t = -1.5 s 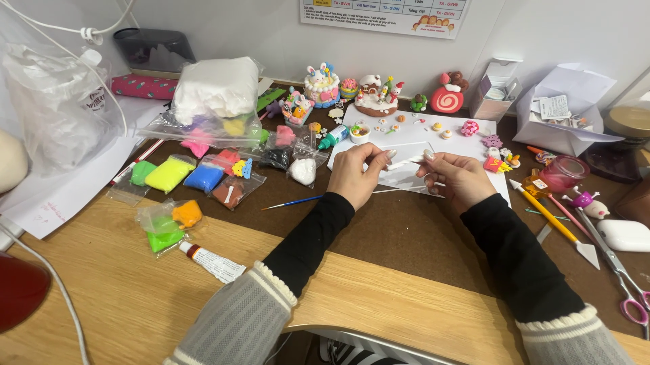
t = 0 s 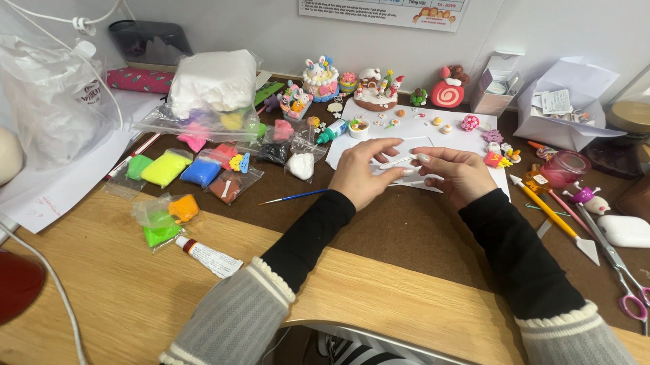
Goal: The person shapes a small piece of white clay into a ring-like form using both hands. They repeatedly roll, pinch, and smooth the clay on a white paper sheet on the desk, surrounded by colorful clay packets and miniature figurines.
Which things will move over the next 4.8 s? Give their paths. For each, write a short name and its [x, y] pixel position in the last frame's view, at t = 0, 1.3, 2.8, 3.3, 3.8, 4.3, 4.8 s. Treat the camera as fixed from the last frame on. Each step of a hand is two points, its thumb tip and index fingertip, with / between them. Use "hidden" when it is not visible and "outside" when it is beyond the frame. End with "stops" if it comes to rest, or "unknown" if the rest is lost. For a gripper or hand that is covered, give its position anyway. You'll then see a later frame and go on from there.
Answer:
left hand: [403, 173]/[400, 141] [404, 168]/[404, 164] [404, 169]/[405, 162] [405, 170]/[403, 168] stops
right hand: [419, 160]/[416, 155] [419, 153]/[415, 171] [417, 159]/[417, 172] [416, 165]/[418, 164] [416, 160]/[416, 177] [418, 165]/[419, 168] [416, 165]/[416, 178]

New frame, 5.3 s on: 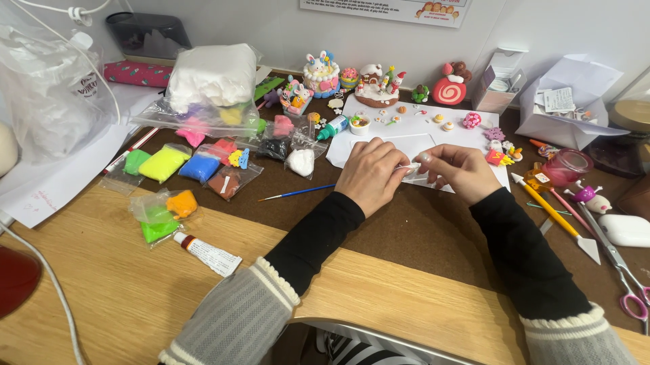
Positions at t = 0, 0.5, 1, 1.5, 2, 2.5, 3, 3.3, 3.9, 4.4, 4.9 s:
small strip of white clay: [410, 166] [408, 168] [408, 167] [414, 157] [417, 169] [415, 168] [414, 168] [418, 164] [417, 167] [414, 166] [428, 171]
left hand: [406, 169]/[404, 167] [407, 170]/[405, 169] [408, 173]/[409, 164] [397, 167]/[399, 155] [413, 171]/[417, 162] [418, 169]/[422, 163] [420, 164]/[411, 168] [422, 167]/[418, 164] [424, 169]/[419, 168] [428, 177]/[418, 165] [423, 171]/[419, 168]
right hand: [421, 157]/[421, 165] [419, 167]/[420, 173] [416, 164]/[417, 179] [439, 153]/[436, 165] [418, 159]/[411, 170] [419, 164]/[415, 178] [415, 165]/[412, 178] [419, 161]/[414, 175] [420, 159]/[414, 176] [417, 161]/[414, 174] [424, 156]/[417, 176]

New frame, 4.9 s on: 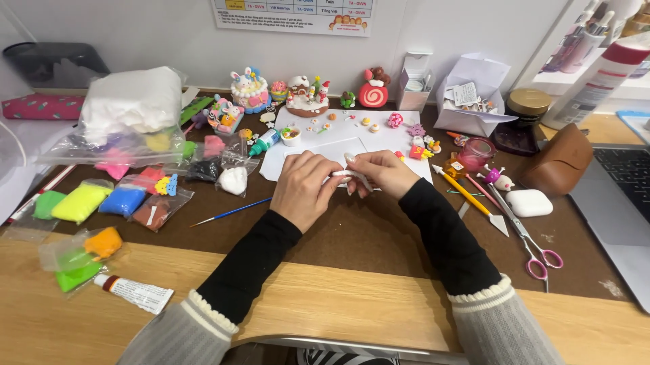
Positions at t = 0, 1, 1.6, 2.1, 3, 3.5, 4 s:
small strip of white clay: [350, 174] [346, 170] [346, 177] [352, 177] [347, 176] [357, 174] [346, 158]
left hand: [343, 175]/[340, 173] [337, 172]/[336, 171] [341, 175]/[337, 179] [340, 174]/[342, 175] [348, 179]/[343, 180] [335, 166]/[332, 175] [324, 154]/[327, 171]
right hand: [347, 160]/[344, 180] [348, 158]/[348, 178] [345, 165]/[348, 183] [347, 165]/[348, 188] [347, 165]/[350, 183] [355, 150]/[356, 191] [365, 152]/[366, 170]

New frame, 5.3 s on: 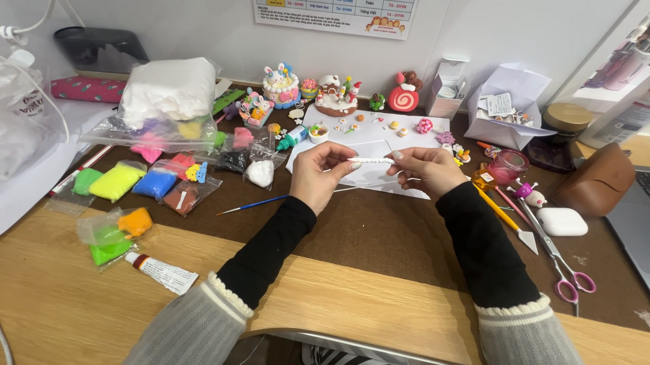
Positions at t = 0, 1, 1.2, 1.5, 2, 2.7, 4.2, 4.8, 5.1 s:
small strip of white clay: [371, 160] [371, 151] [373, 154] [372, 171] [367, 173] [362, 169] [354, 173] [360, 162] [365, 165]
left hand: [358, 164]/[356, 153] [348, 147]/[348, 158] [349, 153]/[350, 159] [352, 172]/[347, 173] [347, 166]/[345, 175] [341, 156]/[341, 172] [339, 146]/[340, 168] [346, 144]/[352, 160] [344, 145]/[355, 168]
right hand: [393, 156]/[389, 159] [398, 152]/[394, 150] [397, 158]/[395, 151] [392, 169]/[390, 159] [390, 171]/[387, 163] [386, 168]/[382, 161] [388, 169]/[384, 162] [362, 182]/[362, 163] [370, 177]/[368, 168]

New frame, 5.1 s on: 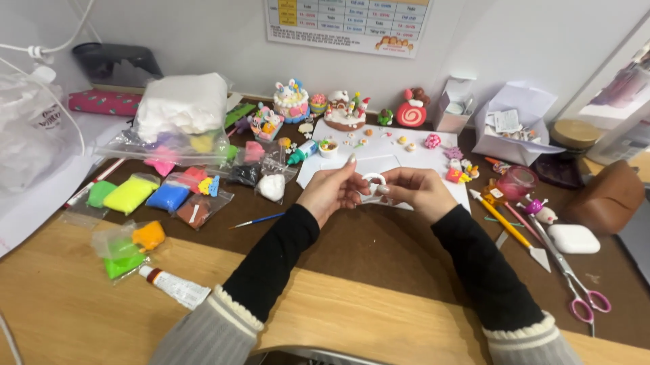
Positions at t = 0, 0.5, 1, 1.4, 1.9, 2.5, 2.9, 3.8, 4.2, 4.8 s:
small strip of white clay: [376, 179] [379, 168] [374, 162] [365, 162] [365, 168] [371, 165] [371, 167] [376, 173] stops
left hand: [356, 159]/[366, 182] [367, 165]/[376, 181] [364, 165]/[376, 175] [367, 165]/[375, 158] [369, 167]/[373, 158] [373, 170]/[379, 162] [374, 171]/[380, 163] [379, 168]/[385, 176] [377, 172]/[379, 180] [368, 167]/[374, 178]
right hand: [380, 191]/[379, 182] [379, 195]/[376, 176] [388, 177]/[392, 169] [380, 173]/[378, 178] [375, 184]/[372, 186] [378, 177]/[373, 186] [379, 180]/[375, 185] [379, 181]/[386, 169] [395, 169]/[400, 163] [397, 166]/[399, 165]

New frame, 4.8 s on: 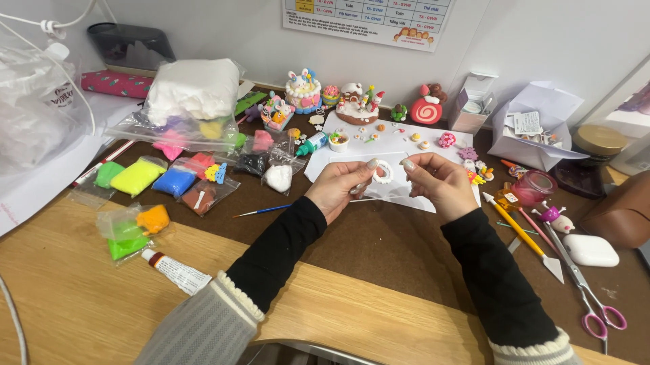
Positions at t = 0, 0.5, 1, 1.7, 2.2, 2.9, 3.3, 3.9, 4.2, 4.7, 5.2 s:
left hand: [376, 164]/[381, 176] [381, 163]/[386, 179] [386, 170]/[386, 180] [379, 160]/[382, 176] [381, 168]/[379, 172] [377, 162]/[379, 170] [374, 164]/[377, 167] [382, 170]/[382, 166] [380, 167]/[384, 166] [379, 172]/[378, 168] [368, 184]/[379, 174]
right hand: [406, 164]/[407, 164] [395, 172]/[392, 183] [396, 173]/[394, 181] [396, 175]/[394, 180] [391, 180]/[388, 180] [398, 173]/[398, 175] [414, 161]/[403, 167] [399, 169]/[396, 173] [391, 176]/[388, 177] [398, 173]/[399, 172] [394, 187]/[392, 178]

